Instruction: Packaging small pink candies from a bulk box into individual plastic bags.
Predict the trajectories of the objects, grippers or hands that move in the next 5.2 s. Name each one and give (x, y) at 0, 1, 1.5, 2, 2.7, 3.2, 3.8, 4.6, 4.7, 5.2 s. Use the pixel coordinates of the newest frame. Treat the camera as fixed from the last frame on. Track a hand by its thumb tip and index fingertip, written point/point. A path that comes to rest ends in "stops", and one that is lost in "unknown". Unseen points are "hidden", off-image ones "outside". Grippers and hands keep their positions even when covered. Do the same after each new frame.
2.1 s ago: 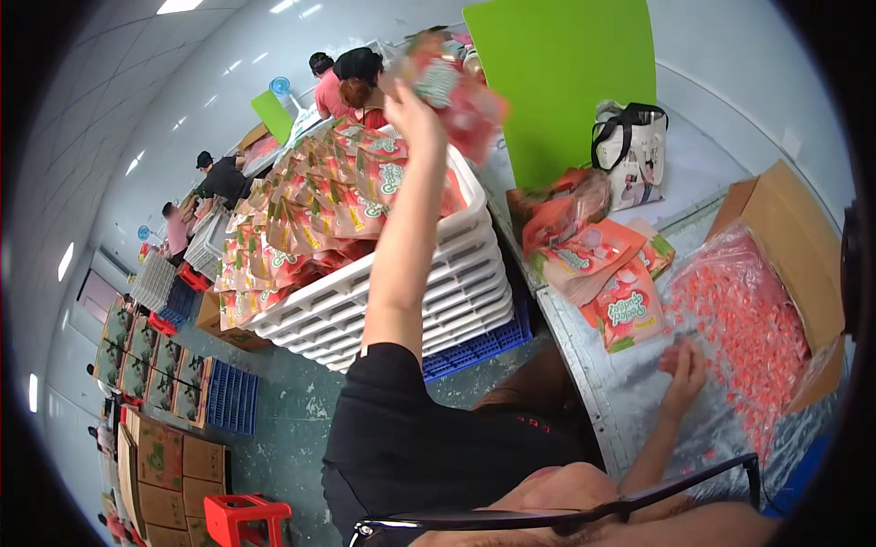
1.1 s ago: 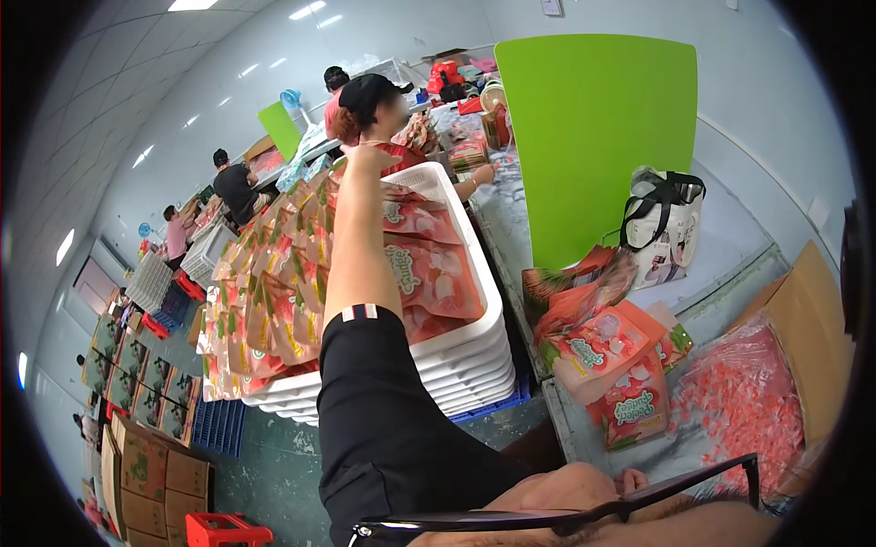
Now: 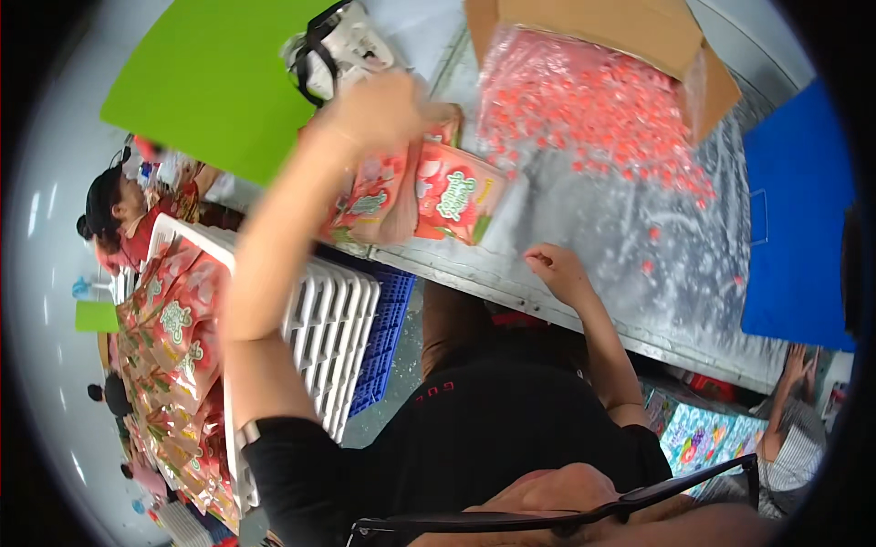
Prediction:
pink peach candy pouch: (457, 194) (473, 221) (491, 224) (499, 222) (530, 283) (475, 284) (464, 293) (479, 293) (490, 286) (515, 260)
left hand: (441, 110)/(403, 107) (500, 237)/(503, 243) (505, 237)/(507, 243) (515, 240)/(512, 241) (531, 314)/(559, 241) (474, 296)/(482, 252) (464, 303)/(466, 259) (478, 309)/(478, 253) (489, 307)/(491, 245) (516, 284)/(521, 228)
right hand: (528, 262)/(528, 257) (516, 247)/(517, 238) (530, 256)/(534, 254) (515, 279)/(517, 263) (515, 310)/(521, 300) (506, 201)/(504, 181) (533, 202)/(531, 183) (569, 261)/(584, 224) (558, 257)/(567, 223) (566, 234)/(566, 229)

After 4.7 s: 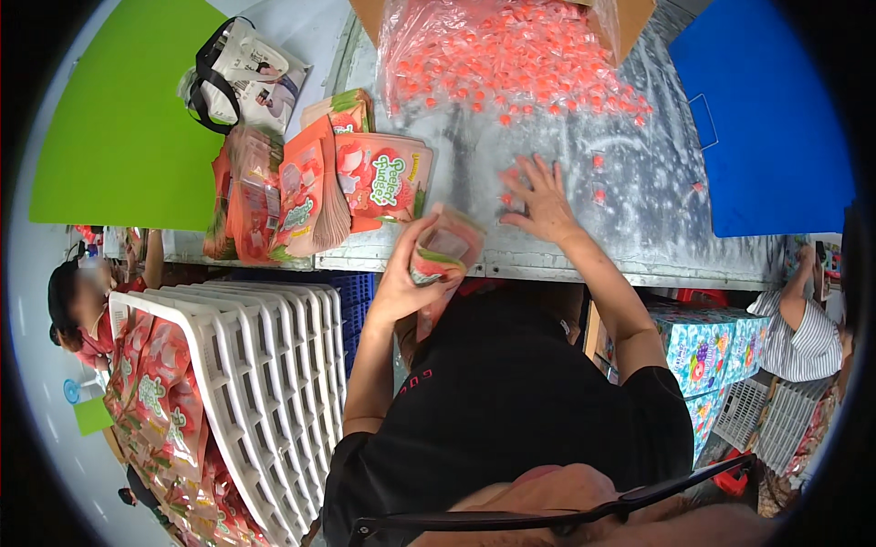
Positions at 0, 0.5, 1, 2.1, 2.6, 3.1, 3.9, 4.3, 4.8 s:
pink peach candy pouch: (443, 260) (462, 228) (471, 229) (446, 238) (445, 245) (446, 246) (481, 228) (486, 224) (471, 223)
handful of pink candies: (515, 189) (531, 188) (486, 202) hidden hidden hidden hidden hidden hidden
left hand: (447, 283)/(432, 218) (469, 251)/(459, 193) (488, 250)/(470, 186) (462, 258)/(424, 201) (458, 265)/(424, 208) (457, 264)/(425, 207) (478, 258)/(469, 196) (488, 250)/(477, 185) (483, 243)/(451, 184)
right hand: (508, 213)/(508, 176) (508, 187)/(507, 182) (483, 176)/(482, 185) (492, 147)/(496, 118) (600, 168)/(601, 148) (546, 195)/(551, 169) (541, 157)/(535, 158) (511, 186)/(504, 174) (515, 113)/(527, 92)

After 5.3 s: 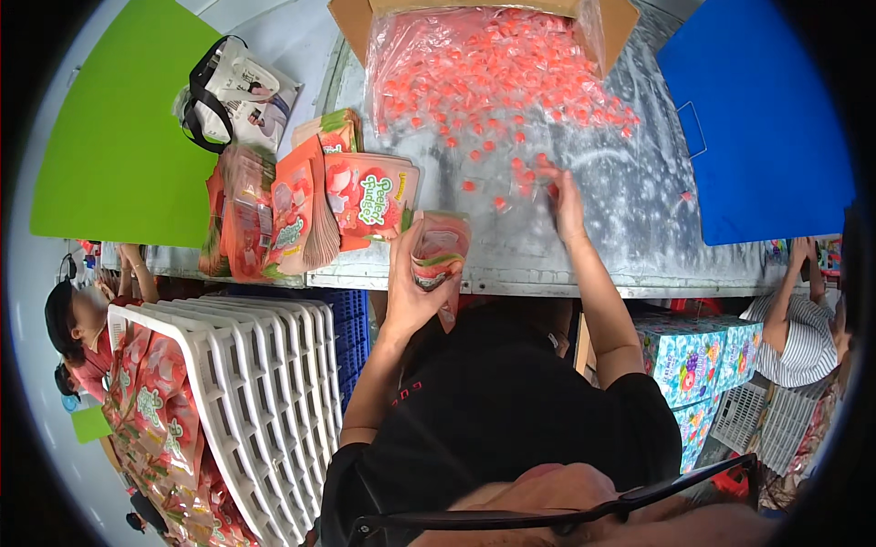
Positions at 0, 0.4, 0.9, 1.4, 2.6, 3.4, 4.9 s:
pink peach candy pouch: (439, 257) (436, 261) (437, 263) (438, 261) (477, 239) (455, 251) (445, 270)
handful of pink candies: (524, 178) (517, 184) (510, 202) (520, 224) (485, 227) hidden hidden
left hand: (452, 276)/(419, 222) (449, 279)/(415, 228) (448, 281)/(417, 228) (447, 281)/(418, 228) (483, 264)/(443, 205) (456, 279)/(451, 224) (458, 274)/(453, 233)
right hand: (559, 173)/(539, 167) (526, 194)/(531, 173) (491, 210)/(498, 180) (525, 208)/(526, 183) (496, 201)/(482, 195) (500, 260)/(487, 253) (479, 283)/(476, 279)

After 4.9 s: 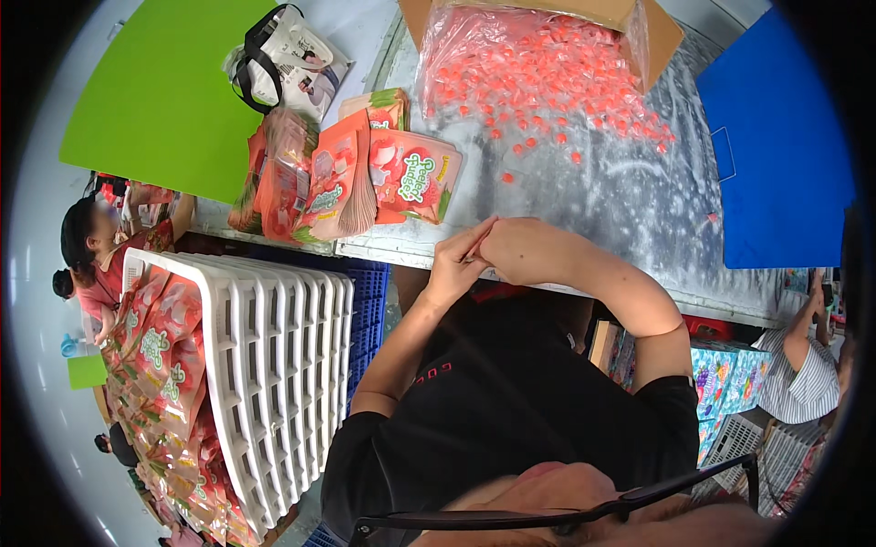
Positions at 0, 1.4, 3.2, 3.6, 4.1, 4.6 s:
pink peach candy pouch: (479, 252) (482, 240) (133, 294) (143, 301) hidden hidden
left hand: (490, 259)/(491, 217) (436, 216)/(457, 207) (97, 293)/(98, 298) (148, 272)/(126, 277) (194, 125)/(177, 133) (451, 202)/(430, 186)
right hand: (512, 267)/(509, 264) (515, 219)/(513, 220) (462, 187)/(453, 190) (499, 202)/(492, 205) (504, 206)/(497, 208) (505, 225)/(497, 225)

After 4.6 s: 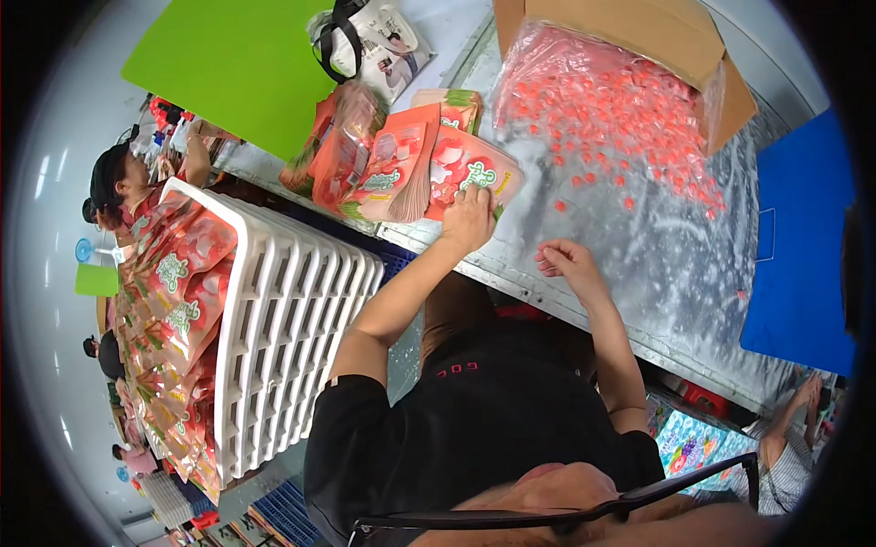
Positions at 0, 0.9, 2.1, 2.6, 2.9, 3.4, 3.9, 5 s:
pink peach candy pouch: (474, 175) (470, 176) (479, 179) (495, 191) (517, 238) (486, 280) (473, 271) (465, 269)
left hand: (499, 215)/(483, 194) (480, 203)/(480, 212) (483, 200)/(480, 201) (499, 204)/(494, 198) (509, 240)/(507, 221) (489, 297)/(521, 243) (469, 289)/(476, 230) (462, 289)/(466, 235)
right hand: (546, 250)/(538, 248) (497, 215)/(492, 199) (491, 224)/(502, 215) (490, 238)/(484, 217) (483, 263)/(476, 243) (515, 282)/(511, 280) (523, 182)/(541, 154) (560, 214)/(562, 186)

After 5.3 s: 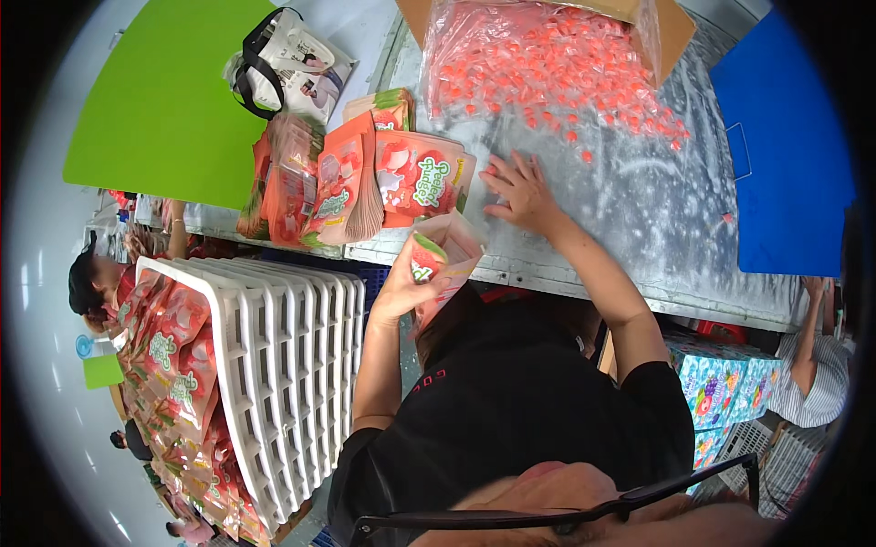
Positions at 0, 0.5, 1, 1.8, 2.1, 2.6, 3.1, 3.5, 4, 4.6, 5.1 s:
pink peach candy pouch: (443, 260) (455, 234) (464, 236) (478, 231) (480, 228) (470, 243) (464, 247) (462, 242) (465, 244) (456, 246) (457, 245)
left hand: (444, 284)/(437, 231) (464, 255)/(457, 201) (481, 253)/(473, 199) (489, 253)/(477, 196) (483, 257)/(467, 200) (476, 261)/(458, 207) (472, 265)/(449, 213) stops
right hand: (494, 205)/(488, 174) (504, 187)/(508, 179) (483, 208)/(479, 195) (510, 220)/(504, 201) (515, 124)/(521, 100) (580, 167)/(565, 147) (553, 170)/(554, 154) (589, 167)/(585, 159) (582, 202)/(587, 178) (582, 212)/(589, 178) (565, 220)/(572, 176)

